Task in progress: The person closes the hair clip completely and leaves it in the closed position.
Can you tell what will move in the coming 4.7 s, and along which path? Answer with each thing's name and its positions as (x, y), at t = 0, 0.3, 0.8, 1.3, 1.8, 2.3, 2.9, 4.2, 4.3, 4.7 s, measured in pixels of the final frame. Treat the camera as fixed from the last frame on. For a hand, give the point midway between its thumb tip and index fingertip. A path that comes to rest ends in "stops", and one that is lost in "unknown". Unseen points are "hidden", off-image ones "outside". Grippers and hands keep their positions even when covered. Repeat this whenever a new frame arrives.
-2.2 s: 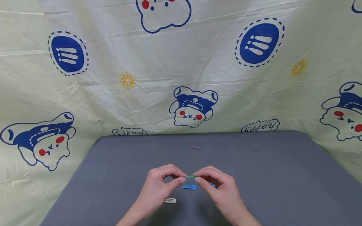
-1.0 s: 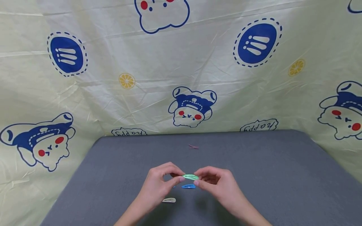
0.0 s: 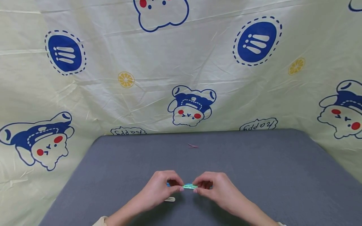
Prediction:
green snap hair clip: (190, 186) (190, 190) (189, 193) (189, 196) stops
left hand: (190, 188) (190, 190) (190, 194) (190, 197) (190, 197) (189, 188) (187, 162) (189, 144) stops
right hand: (199, 188) (199, 191) (198, 195) (198, 197) (198, 198) (200, 191) (204, 168) (202, 145) stops

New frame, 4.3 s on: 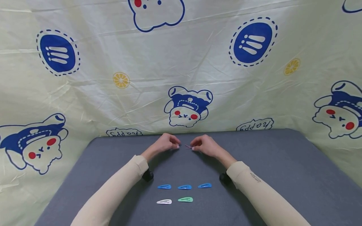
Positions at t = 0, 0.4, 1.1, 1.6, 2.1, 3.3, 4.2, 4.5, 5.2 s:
pink snap hair clip: (189, 147) (190, 147) (189, 147) (190, 148) (191, 149) (193, 153) (195, 166) (195, 172) (196, 180)
left hand: (186, 144) (186, 145) (186, 145) (186, 145) (187, 148) (188, 153) (189, 165) (191, 171) (199, 180)
right hand: (198, 146) (197, 146) (198, 146) (199, 147) (200, 148) (202, 154) (206, 165) (207, 170) (206, 177)

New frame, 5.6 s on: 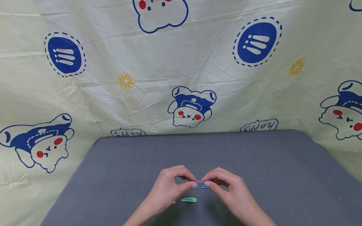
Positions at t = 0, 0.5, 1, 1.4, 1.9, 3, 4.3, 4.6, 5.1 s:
pink snap hair clip: (200, 181) (201, 183) (200, 180) (202, 177) (201, 179) (201, 182) (211, 190) stops
left hand: (205, 182) (204, 184) (204, 182) (204, 179) (204, 181) (203, 182) (212, 191) (212, 193) (211, 194)
right hand: (209, 179) (210, 181) (209, 180) (212, 178) (211, 179) (210, 183) (219, 190) stops

